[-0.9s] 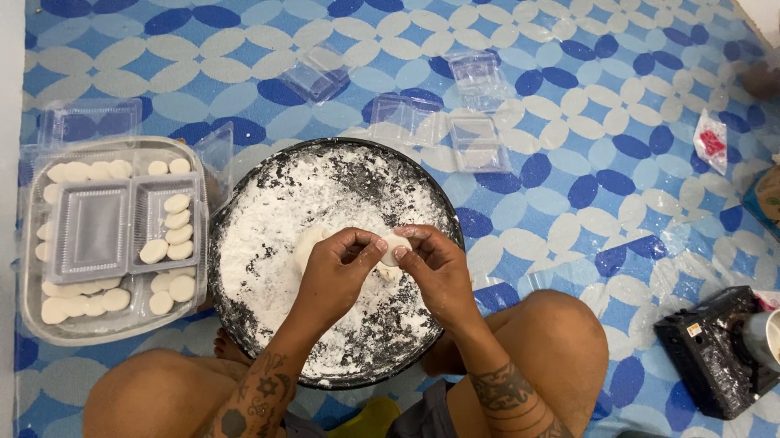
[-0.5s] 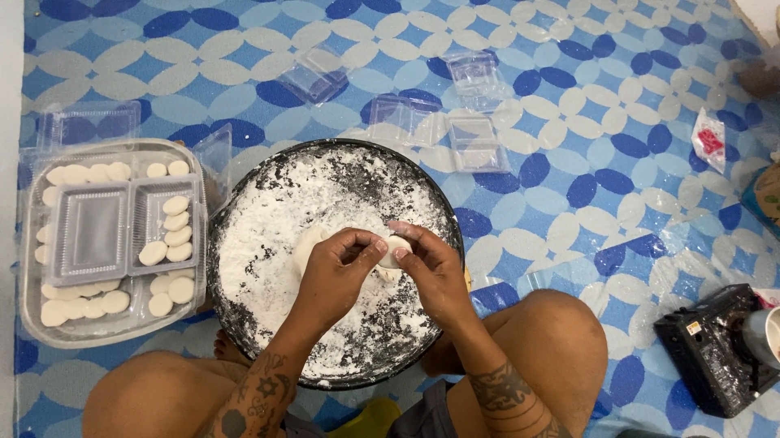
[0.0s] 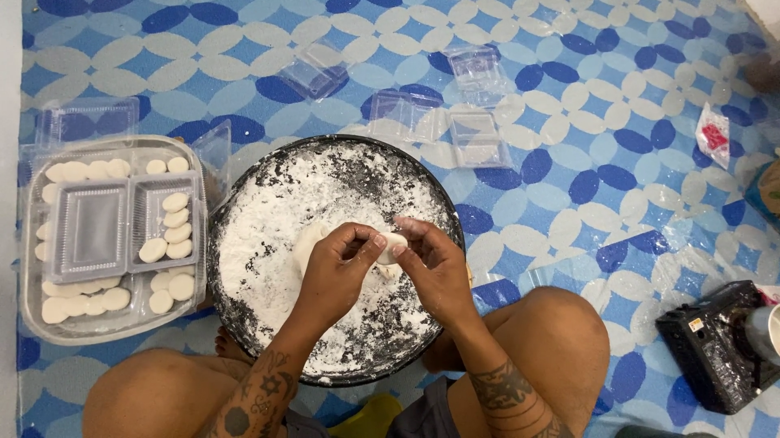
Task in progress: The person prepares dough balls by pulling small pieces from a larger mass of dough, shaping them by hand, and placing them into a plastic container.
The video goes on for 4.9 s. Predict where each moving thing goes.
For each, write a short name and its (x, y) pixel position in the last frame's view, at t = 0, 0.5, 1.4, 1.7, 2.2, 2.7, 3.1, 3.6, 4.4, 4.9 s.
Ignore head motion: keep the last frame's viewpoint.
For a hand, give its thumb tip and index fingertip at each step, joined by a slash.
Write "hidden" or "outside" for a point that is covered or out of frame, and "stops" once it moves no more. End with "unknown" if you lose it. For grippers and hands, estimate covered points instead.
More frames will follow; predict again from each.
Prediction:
small white dough piece: (391, 247) (394, 250) (406, 234) (406, 237) (402, 241) (412, 236) (415, 241) (412, 242) (393, 242) (397, 252)
left hand: (383, 242)/(386, 244) (384, 248)/(388, 248) (390, 259)/(394, 218) (395, 261)/(395, 220) (399, 262)/(392, 223) (396, 263)/(399, 223) (397, 270)/(405, 224) (394, 255)/(399, 227) (385, 244)/(382, 228) (390, 247)/(392, 243)
right hand: (397, 247)/(397, 219) (399, 246)/(393, 232) (410, 237)/(415, 216) (411, 237)/(415, 218) (398, 243)/(400, 217) (413, 236)/(415, 216) (416, 237)/(415, 217) (411, 241)/(422, 219) (399, 247)/(398, 228) (403, 242)/(394, 238)

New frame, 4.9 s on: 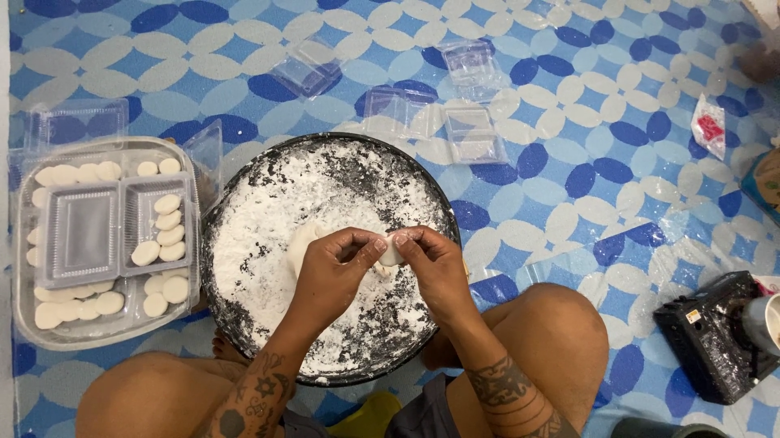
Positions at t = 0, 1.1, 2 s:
left hand: (384, 244)/(386, 241) (386, 250)/(387, 224) (381, 245)/(373, 212)
right hand: (397, 239)/(388, 236) (401, 240)/(400, 219) (402, 236)/(406, 216)

